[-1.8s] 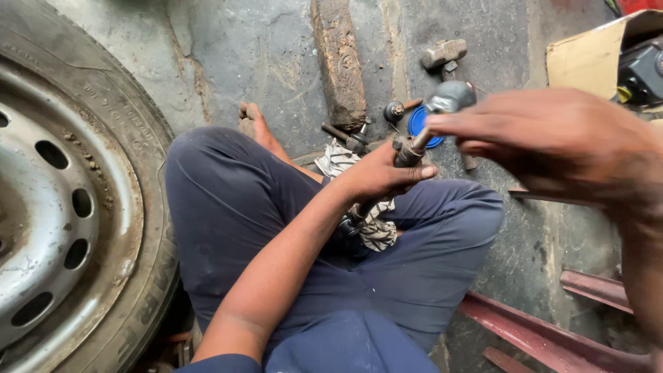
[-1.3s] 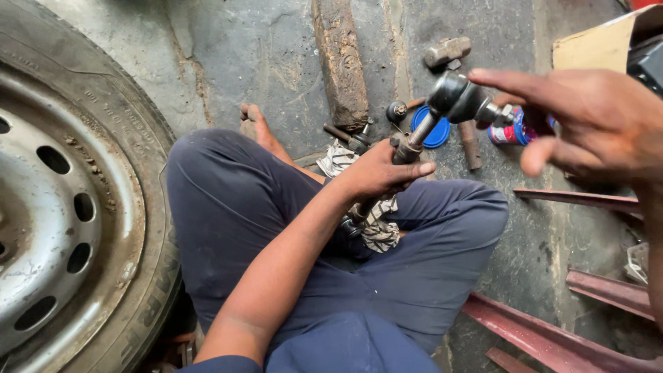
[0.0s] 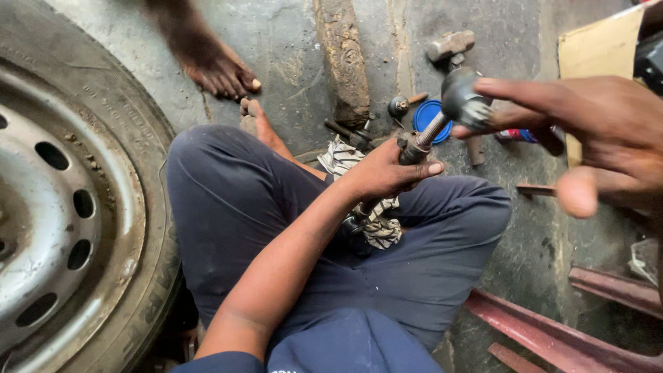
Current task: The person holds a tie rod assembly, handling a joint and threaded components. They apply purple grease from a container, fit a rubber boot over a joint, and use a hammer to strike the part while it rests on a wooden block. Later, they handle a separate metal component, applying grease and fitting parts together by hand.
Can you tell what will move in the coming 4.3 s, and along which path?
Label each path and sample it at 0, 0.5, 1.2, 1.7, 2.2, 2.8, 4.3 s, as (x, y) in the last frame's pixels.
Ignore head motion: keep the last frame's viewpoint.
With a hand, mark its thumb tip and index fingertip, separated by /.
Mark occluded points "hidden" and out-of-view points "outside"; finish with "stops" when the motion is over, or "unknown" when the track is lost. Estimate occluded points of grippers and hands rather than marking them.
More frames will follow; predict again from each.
shiny tie rod end with black boot: (459, 104) (466, 96) (469, 81) (474, 95) (487, 110) (483, 109) (490, 94)
left hand: (439, 168)/(413, 174) (438, 169)/(413, 174) (440, 158)/(412, 168) (443, 175)/(410, 181) (444, 180)/(415, 186) (441, 186)/(413, 190) (431, 174)/(406, 173)
right hand: (580, 206)/(496, 81) (534, 168)/(491, 56) (523, 168)/(499, 50) (526, 136)/(485, 36) (523, 77)/(480, 55) (489, 72)/(459, 45) (468, 118)/(462, 53)

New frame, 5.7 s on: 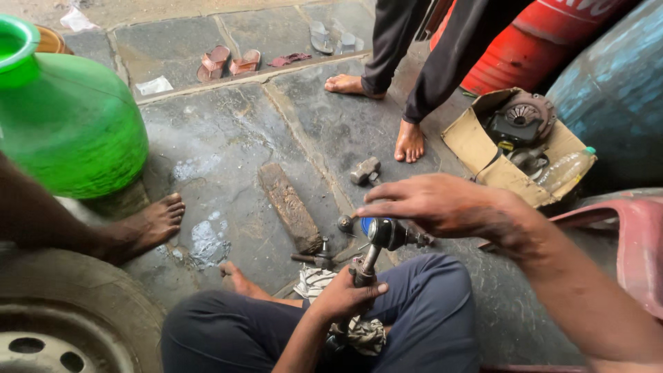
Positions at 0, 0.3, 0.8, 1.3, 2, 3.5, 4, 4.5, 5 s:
long dark tie rod with clamps: (353, 296) (352, 295) (350, 296) (351, 302) (354, 301) (360, 307) stops
shiny tie rod end with black boot: (385, 234) (381, 240) (371, 233) (379, 243) (379, 237) (392, 251) (390, 247) (383, 240) (395, 249)
left hand: (384, 286)/(367, 288) (385, 287)/(367, 289) (384, 287)/(366, 290) (385, 294)/(368, 293) (388, 289)/(371, 292) (398, 303)/(380, 307) (403, 310)/(381, 315) (395, 301)/(380, 302) (400, 306)/(383, 310)
right hand: (404, 214)/(358, 213) (406, 232)/(364, 232) (401, 243)/(360, 216) (399, 236)/(360, 229) (396, 253)/(362, 226) (418, 221)/(362, 236) (405, 270)/(418, 231) (421, 243)/(366, 258) (405, 275)/(405, 231)

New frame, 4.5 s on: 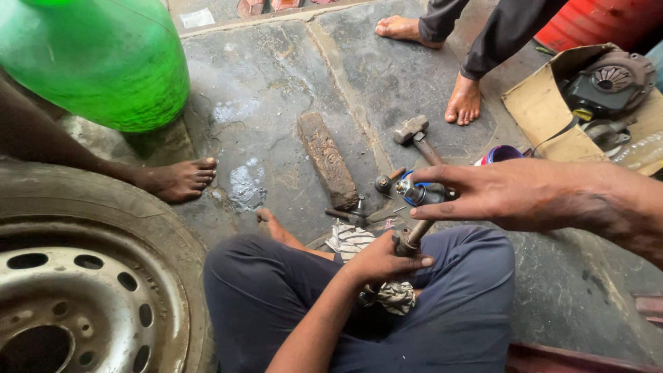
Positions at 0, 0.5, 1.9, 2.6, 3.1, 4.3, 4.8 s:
shiny tie rod end with black boot: (431, 199) (441, 210) (432, 206) (447, 204) (449, 207) (437, 207) (438, 210)
left hand: (428, 262)/(410, 261) (433, 268)/(413, 269) (429, 269)/(409, 271) (435, 269)/(412, 276) stops
right hand: (474, 207)/(410, 215) (449, 238)/(454, 192) (478, 194)/(421, 210) (452, 215)/(423, 173) (456, 213)/(423, 205) (469, 205)/(417, 220) (479, 219)/(428, 191)

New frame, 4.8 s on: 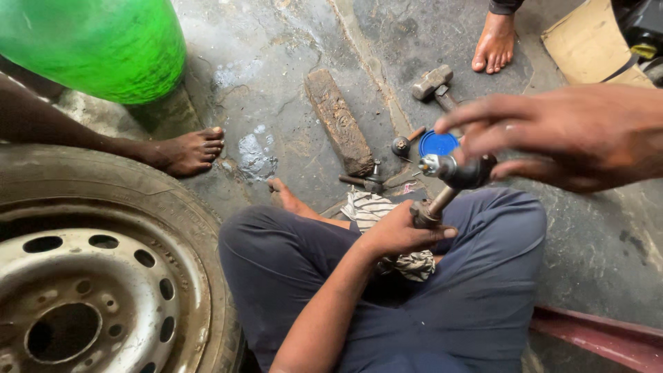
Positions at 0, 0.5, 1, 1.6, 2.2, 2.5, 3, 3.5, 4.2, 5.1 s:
long dark tie rod with clamps: (407, 234) (407, 237) (417, 237) (412, 237) (411, 237) (408, 233) (415, 243) (416, 236) (405, 242) (393, 221)
shiny tie rod end with black boot: (463, 172) (465, 194) (497, 173) (490, 174) (492, 174) (484, 175) (503, 188) (366, 207) stops
left hand: (453, 238)/(431, 239) (454, 252)/(433, 242) (468, 231)/(445, 233) (459, 239)/(437, 243) (458, 241)/(437, 245) (453, 233)/(434, 237) (459, 251)/(442, 248) (452, 248)/(441, 234) (440, 260)/(429, 248) (417, 228)/(411, 218)
right hand: (511, 182)/(452, 150) (508, 197)/(465, 172) (493, 179)/(480, 164) (480, 164)/(475, 147) (503, 205)/(473, 163) (524, 194)/(462, 203) (504, 209)/(498, 174) (456, 213)/(425, 185) (404, 235)/(388, 212) (418, 275)/(405, 215)

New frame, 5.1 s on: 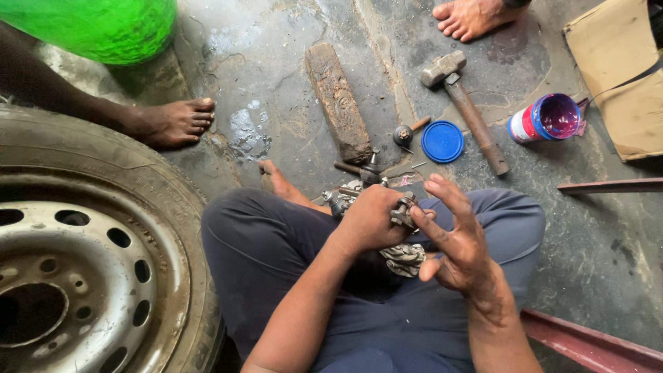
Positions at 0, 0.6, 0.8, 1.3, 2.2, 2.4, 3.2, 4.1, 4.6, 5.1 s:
long dark tie rod with clamps: (392, 216) (384, 205) (358, 193) (391, 190) (356, 102) (346, 101) (378, 86) (445, 151) (479, 184) (437, 194)
worn wooden block: (338, 103) (338, 103) (338, 103) (338, 103) (338, 103) (338, 103) (338, 103) (305, 113) (300, 118) (300, 118)
left hand: (416, 225)/(411, 214) (417, 205)/(398, 210) (337, 164)/(348, 177) (307, 156)/(334, 170) (428, 238)/(408, 218) (424, 241)/(404, 221) (423, 239)/(404, 220) (426, 238)/(406, 218) (409, 225)/(392, 153) (413, 219)/(408, 185)
right hand: (418, 278)/(409, 213) (438, 246)/(429, 211) (446, 208)/(436, 171) (435, 222)/(450, 176) (357, 79)/(368, 51) (349, 89)/(345, 62) (382, 74)/(392, 36) (383, 118)/(387, 87) (434, 159)/(419, 146) (431, 179)/(417, 176)

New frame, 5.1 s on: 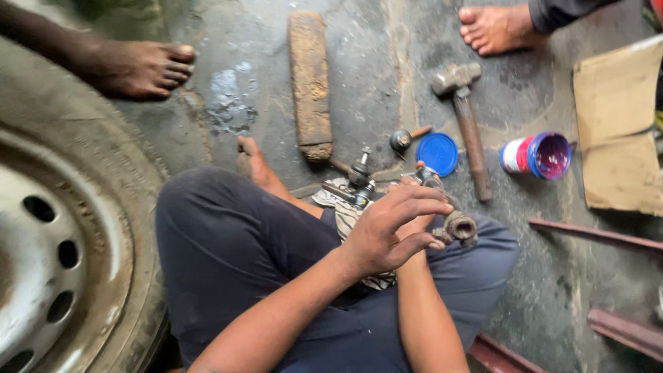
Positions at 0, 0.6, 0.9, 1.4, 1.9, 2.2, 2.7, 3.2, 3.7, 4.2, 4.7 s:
long dark tie rod with clamps: (443, 205) (442, 195) (440, 193) (441, 197) (443, 194) (433, 182) (477, 170) (541, 196) (511, 193) (355, 191) (294, 165)
striped rag: (350, 223) (350, 223) (350, 223) (350, 223) (350, 223) (350, 223) (350, 223) (397, 259) (413, 255) (413, 255) (386, 253)
left hand: (436, 243)/(442, 207) (424, 230)/(450, 208) (424, 225)/(442, 206) (421, 237)/(414, 222) (439, 244)/(424, 224) (433, 225)/(421, 194) (420, 200)/(416, 191) (389, 264)/(387, 255) (430, 277)/(433, 223) (396, 229)/(400, 154) (227, 143)/(271, 138)
right hand: (440, 188)/(429, 182) (456, 179)/(445, 163) (456, 180)/(445, 165) (458, 180)/(446, 165) (450, 177)/(435, 160) (436, 170)/(418, 156) (506, 182)/(488, 170) (531, 202)/(527, 185) (509, 189)/(511, 170) (392, 193)/(346, 205) (371, 212)/(373, 203)

